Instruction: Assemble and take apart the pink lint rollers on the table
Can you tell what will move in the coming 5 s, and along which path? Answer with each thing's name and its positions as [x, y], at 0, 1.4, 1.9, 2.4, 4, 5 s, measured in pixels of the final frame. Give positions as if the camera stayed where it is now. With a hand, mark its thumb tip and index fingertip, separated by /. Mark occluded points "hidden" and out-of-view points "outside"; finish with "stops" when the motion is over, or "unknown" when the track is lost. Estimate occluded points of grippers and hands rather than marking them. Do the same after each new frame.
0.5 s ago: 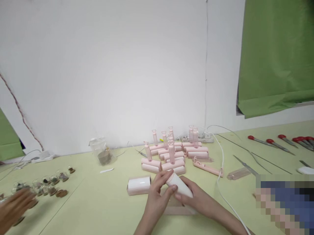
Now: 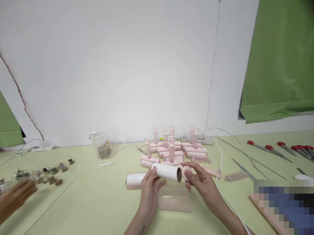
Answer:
white lint roll: [166, 172] [154, 185] [156, 187] [157, 184] [167, 229] [172, 200]
pink roller frame: [267, 212] [267, 212] [224, 191] [197, 178] hidden [183, 216]
round pink end cap: [186, 173] [154, 193] [157, 195] [160, 200] hidden hidden
left hand: [157, 168]/[159, 165] [154, 171]/[156, 172] [156, 170]/[159, 173] [155, 167]/[157, 168] outside/[166, 230] [181, 197]/[170, 169]
right hand: [186, 170]/[183, 166] [194, 213]/[191, 219] unknown

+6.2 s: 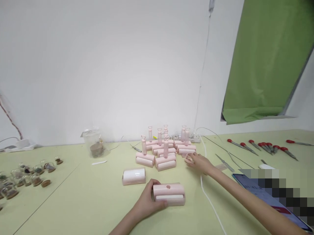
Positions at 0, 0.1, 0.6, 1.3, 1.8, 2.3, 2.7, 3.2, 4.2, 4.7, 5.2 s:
white lint roll: [169, 198] [169, 200] [170, 198] [171, 201] [171, 201] [171, 201] [172, 201] [174, 210] [171, 211] [174, 213] [173, 213]
pink roller frame: [169, 189] [169, 190] [170, 189] [170, 192] [171, 193] [170, 192] [171, 192] [170, 201] [170, 201] [174, 203] [174, 203]
translucent roller cover: [170, 203] [170, 204] [171, 204] [172, 206] [172, 206] [172, 206] [172, 206] [176, 214] [171, 217] stops
translucent pink handle: hidden hidden hidden [174, 176] [171, 178] [168, 178] [169, 177] [172, 184] [169, 187] [172, 185] [172, 185]
pink roller frame: [196, 166] [195, 167] [195, 168] [195, 168] [195, 168] [195, 168] [195, 168] [195, 168] [193, 167] [190, 165] [195, 157]
left hand: [166, 204]/[161, 187] [165, 205]/[160, 187] [165, 205]/[160, 187] [164, 207]/[162, 189] [164, 207]/[161, 189] [166, 206]/[162, 189] [167, 206]/[161, 190] [173, 218]/[161, 205] [166, 224]/[154, 179] [184, 174]/[175, 182] [185, 176]/[175, 183]
right hand: [188, 163]/[187, 159] [187, 166]/[187, 160] [185, 157]/[186, 156] [174, 171]/[173, 167] [170, 173]/[169, 171] [169, 177]/[165, 177] [172, 181]/[168, 176] [172, 185]/[171, 183] [189, 167]/[185, 163] [185, 166]/[181, 160] [188, 151]/[186, 149]

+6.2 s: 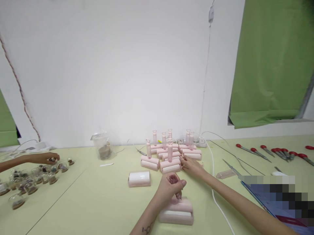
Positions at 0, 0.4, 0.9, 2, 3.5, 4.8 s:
white lint roll: [176, 214] [176, 214] [176, 214] [178, 215] [144, 171] [144, 171]
pink roller frame: [177, 205] [177, 205] [178, 206] [180, 207] [145, 165] [145, 165]
translucent roller cover: [176, 220] [176, 220] [176, 220] [178, 220] hidden [145, 173]
translucent pink handle: [177, 187] [177, 188] [177, 190] [175, 193] [145, 155] [145, 155]
pink loop handle cap: [183, 159] [187, 164] [174, 172] [174, 171] [145, 145] [145, 145]
white lint roll: [139, 178] [139, 178] [139, 178] [139, 178] [171, 185] [195, 181]
translucent roller cover: [139, 184] [139, 184] [139, 184] [139, 184] [173, 191] [179, 188]
left hand: [187, 181]/[179, 187] [187, 180]/[179, 187] [171, 176]/[180, 188] [163, 165]/[177, 188] [169, 165]/[165, 172] [187, 175]/[184, 175]
right hand: [184, 167]/[182, 165] [189, 163]/[180, 158] [173, 170]/[172, 167] [174, 178]/[169, 176] [177, 168]/[164, 179] [190, 165]/[184, 173]

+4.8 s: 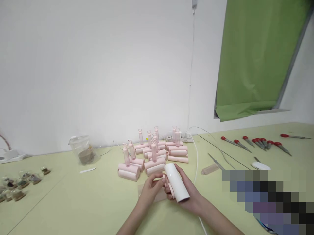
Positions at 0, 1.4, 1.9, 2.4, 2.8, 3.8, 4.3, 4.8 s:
white lint roll: [177, 182] [159, 178] [159, 180] [153, 194] [144, 187] [150, 188] [148, 190] [148, 203]
pink roller frame: [178, 159] [178, 159] [178, 159] [178, 159] [176, 159] [161, 187] [158, 191] [155, 212]
round pink end cap: [165, 178] [149, 172] [154, 176] hidden hidden hidden hidden hidden
round pink end cap: [172, 191] hidden hidden [149, 213] [144, 200] [157, 205] [148, 212] hidden
left hand: [167, 177]/[167, 176] [154, 179]/[151, 166] [157, 186]/[158, 173] [152, 170]/[155, 167] [146, 169]/[147, 169] [149, 171]/[144, 166] [161, 187]/[150, 165] [150, 228]/[153, 199]
right hand: [172, 165]/[165, 175] [175, 166]/[163, 169] [173, 171]/[164, 168] [155, 220]/[155, 163] [176, 156]/[175, 154] [160, 178]/[159, 188] [161, 175]/[161, 174] [165, 209]/[159, 208]

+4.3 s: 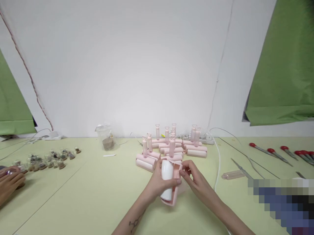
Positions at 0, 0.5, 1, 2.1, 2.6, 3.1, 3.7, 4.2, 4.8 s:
white lint roll: [167, 180] [167, 192] [167, 204] [172, 190] [173, 199] [173, 199] [174, 199] [174, 199] [175, 204]
translucent roller cover: [183, 188] [183, 188] [183, 188] [174, 201] [173, 204] [173, 204] [173, 203] [173, 203] [175, 206]
pink roller frame: [176, 183] [173, 201] [176, 213] [171, 181] [172, 189] [172, 190] [173, 190] [172, 191] [170, 196]
translucent pink handle: [233, 175] [233, 175] [233, 175] [233, 175] [233, 175] [231, 174] [180, 181] [175, 183] [174, 184]
left hand: [180, 180]/[168, 158] [168, 213]/[172, 190] [168, 223]/[176, 200] [164, 207]/[161, 187] [163, 206]/[162, 183] [163, 205]/[164, 186] [164, 206]/[164, 186] [165, 209]/[164, 187] [177, 221]/[165, 200]
right hand: [181, 170]/[180, 168] [182, 201]/[176, 199] [183, 213]/[182, 211] [164, 183]/[159, 177] [175, 178]/[167, 169] [230, 173]/[227, 172] [181, 183]/[182, 185] [178, 184]/[181, 187] unknown

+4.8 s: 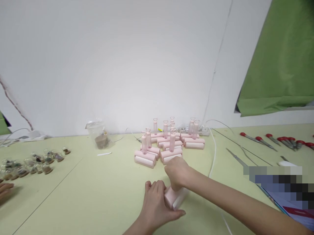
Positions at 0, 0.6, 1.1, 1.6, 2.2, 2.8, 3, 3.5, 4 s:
translucent roller cover: [182, 202] [178, 206] [179, 208] stops
pink roller frame: [174, 193] [177, 191] [179, 194] [181, 194] [180, 194] [180, 194] [180, 194] [180, 195] [182, 196]
pink loop handle cap: hidden hidden hidden [191, 160] [180, 167] [181, 167] [181, 168] [179, 164] [178, 165]
left hand: [184, 216]/[169, 197] [168, 214]/[167, 190] [196, 185]/[188, 177] [194, 178]/[182, 182] [186, 183]/[182, 188] [186, 180]/[183, 187] [187, 180]/[183, 187] [188, 184]/[186, 184] unknown

